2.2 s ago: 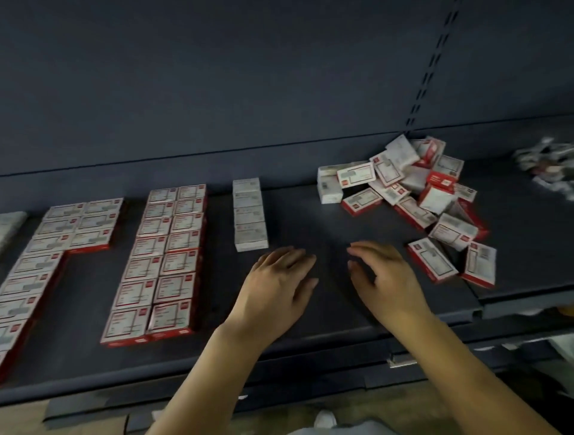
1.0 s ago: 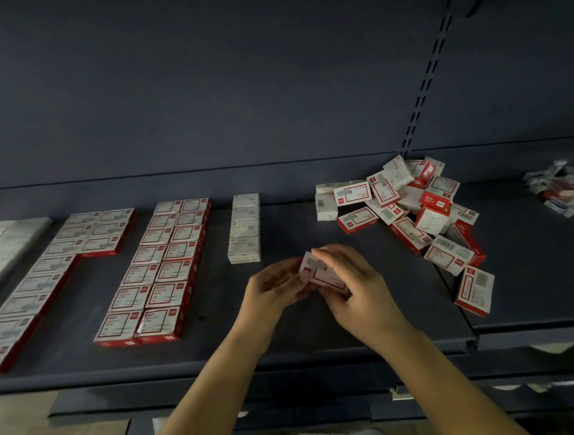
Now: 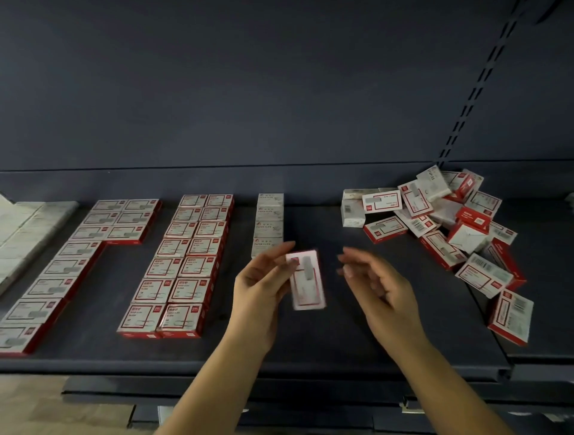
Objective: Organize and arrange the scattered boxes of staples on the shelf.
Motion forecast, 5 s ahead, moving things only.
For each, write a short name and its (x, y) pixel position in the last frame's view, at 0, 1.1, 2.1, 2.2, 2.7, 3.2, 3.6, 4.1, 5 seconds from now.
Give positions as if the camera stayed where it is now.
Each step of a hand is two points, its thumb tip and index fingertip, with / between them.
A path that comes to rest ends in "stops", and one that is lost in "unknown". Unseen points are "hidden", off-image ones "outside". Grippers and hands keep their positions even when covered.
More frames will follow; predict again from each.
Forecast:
flat red and white staple box: (306, 280) (297, 274) (70, 292) (67, 291) (123, 256) (121, 249) (114, 249) stops
left hand: (297, 264)/(298, 247) (272, 296)/(277, 276) (62, 309)/(90, 274) (59, 306)/(89, 273) (119, 257)/(134, 241) (112, 253)/(129, 238) (140, 273)/(144, 230) (268, 289)/(272, 253) (397, 267)/(400, 232)
right hand: (344, 270)/(340, 249) (315, 285)/(324, 282) (86, 297)/(85, 281) (82, 295)/(81, 278) (91, 257)/(103, 227) (94, 267)/(104, 239) (172, 278)/(178, 247) (295, 280)/(301, 247) (439, 214)/(486, 182)

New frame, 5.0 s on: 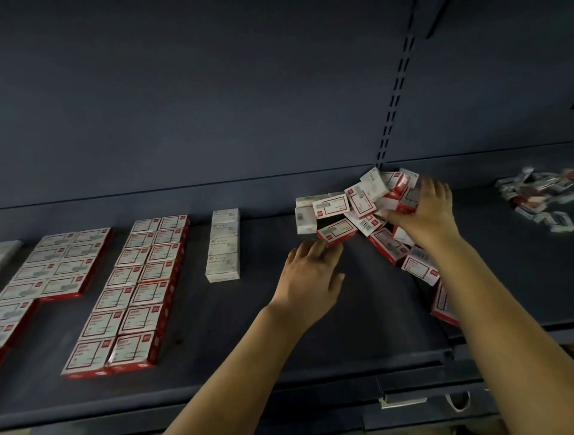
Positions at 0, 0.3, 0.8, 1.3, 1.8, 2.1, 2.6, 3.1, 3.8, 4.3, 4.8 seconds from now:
small thick red and white box: (410, 199) (408, 205) (373, 221) (300, 265) (249, 282) (221, 300) (161, 246) (153, 220) (139, 221) stops
left hand: (342, 268)/(342, 234) (343, 272)/(343, 240) (332, 262)/(334, 240) (290, 259)/(291, 246) (253, 300)/(248, 265) (217, 320)/(211, 277) (107, 254)/(111, 233) (117, 242)/(132, 231) (118, 245)/(121, 211) (194, 277)/(205, 241) (290, 284)/(291, 259)
right hand: (380, 212)/(418, 178) (393, 214)/(410, 190) (353, 241)/(379, 188) (295, 300)/(322, 219) (272, 291)/(282, 242) (221, 324)/(210, 270) (152, 264)/(154, 229) (149, 223)/(148, 208) (126, 248)/(129, 214) (213, 272)/(205, 234) (320, 261)/(310, 235)

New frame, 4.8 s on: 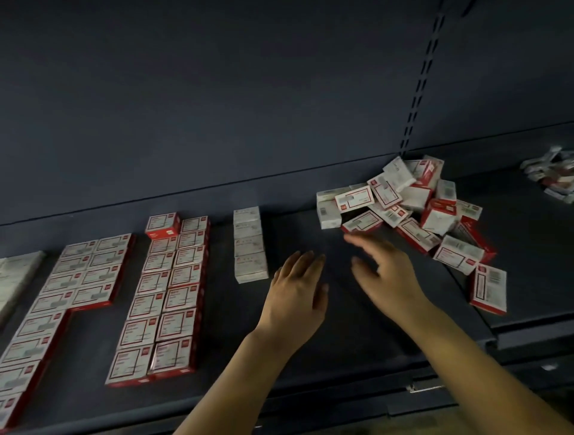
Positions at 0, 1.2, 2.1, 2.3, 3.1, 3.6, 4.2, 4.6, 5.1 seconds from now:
small thick red and white box: (439, 217) (445, 213) (349, 260) (314, 257) (194, 216) (188, 220) stops
left hand: (326, 282)/(321, 256) (383, 268)/(377, 239) (338, 252)/(341, 243) (303, 253)/(299, 238) (147, 233)/(154, 217) (157, 237)/(159, 217) (209, 254)/(203, 215) (304, 262)/(306, 223) (414, 271)/(417, 232)
right hand: (354, 258)/(341, 231) (437, 221)/(443, 201) (367, 284)/(358, 264) (326, 290)/(331, 247) (197, 226)/(195, 205) (195, 226)/(192, 219) (229, 260)/(222, 232) (326, 269)/(326, 235) (443, 255)/(438, 232)

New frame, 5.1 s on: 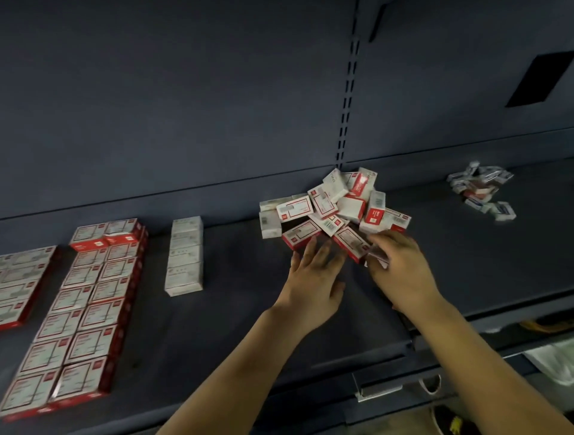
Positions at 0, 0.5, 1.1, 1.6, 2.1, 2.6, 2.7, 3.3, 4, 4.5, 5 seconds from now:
small red and white box with barcode: (378, 257) (379, 258) (325, 252) (212, 271) (46, 327) outside outside (63, 256) (83, 252) stops
left hand: (341, 277)/(346, 239) (346, 285)/(345, 245) (294, 279)/(289, 240) (175, 297)/(164, 255) (17, 348)/(36, 303) outside outside (69, 258)/(69, 243) (80, 255)/(78, 236) (131, 289)/(120, 238) (246, 287)/(240, 259)
right hand: (370, 261)/(365, 239) (382, 260)/(371, 234) (324, 244)/(330, 217) (211, 257)/(205, 250) (26, 314)/(23, 303) outside outside (64, 275)/(60, 259) (89, 274)/(86, 258) (185, 292)/(174, 268) (297, 263)/(288, 245)

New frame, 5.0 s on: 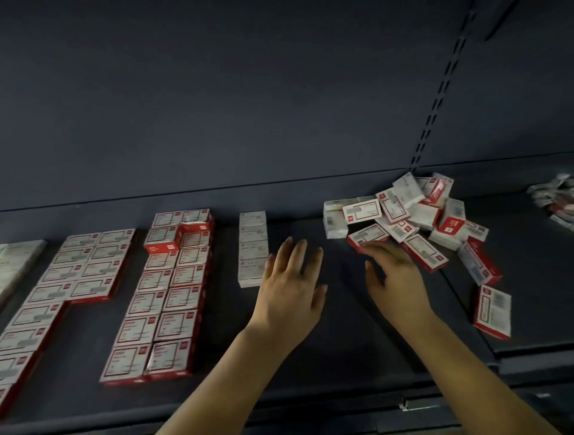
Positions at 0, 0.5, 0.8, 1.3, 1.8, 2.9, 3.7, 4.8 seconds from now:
flat red and white staple box: (369, 236) (364, 240) (369, 254) (379, 262) (367, 276) (350, 259) (124, 308) (80, 311)
left hand: (322, 288)/(313, 259) (348, 265)/(342, 235) (354, 268)/(344, 241) (363, 269)/(368, 257) (364, 251)/(372, 225) (327, 265)/(330, 252) (115, 331)/(121, 302) (111, 314)/(133, 294)
right hand: (369, 269)/(361, 249) (370, 249)/(358, 225) (368, 264)/(356, 229) (372, 282)/(373, 233) (374, 263)/(368, 242) (368, 262)/(369, 244) (127, 295)/(117, 282) (142, 303)/(144, 279)

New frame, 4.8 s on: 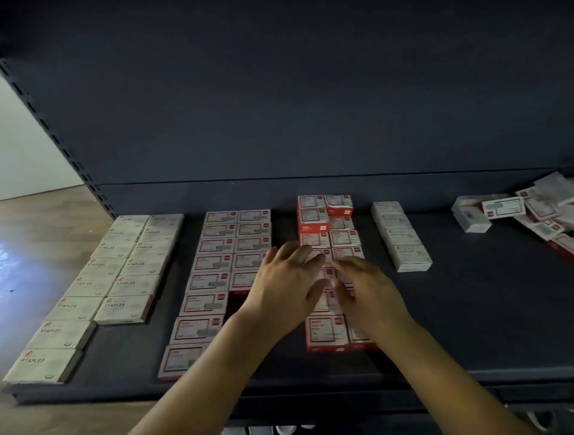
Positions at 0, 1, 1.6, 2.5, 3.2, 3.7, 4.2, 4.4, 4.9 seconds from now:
flat red and white staple box: (503, 208) (509, 207) (488, 211) (554, 257) (444, 264) (280, 299) (257, 303) (258, 303) (250, 302)
left hand: (325, 282)/(319, 267) (496, 247)/(477, 219) (487, 255)/(471, 227) (555, 260)/(534, 248) (438, 272)/(413, 227) (286, 314)/(283, 283) (258, 317)/(264, 304) (261, 304)/(269, 290) (333, 297)/(333, 259)
right hand: (332, 276)/(325, 255) (516, 220)/(505, 211) (501, 221)/(487, 202) outside (456, 270)/(451, 241) (310, 289)/(313, 256) (285, 293)/(284, 261) (283, 297)/(280, 270) (343, 301)/(338, 271)

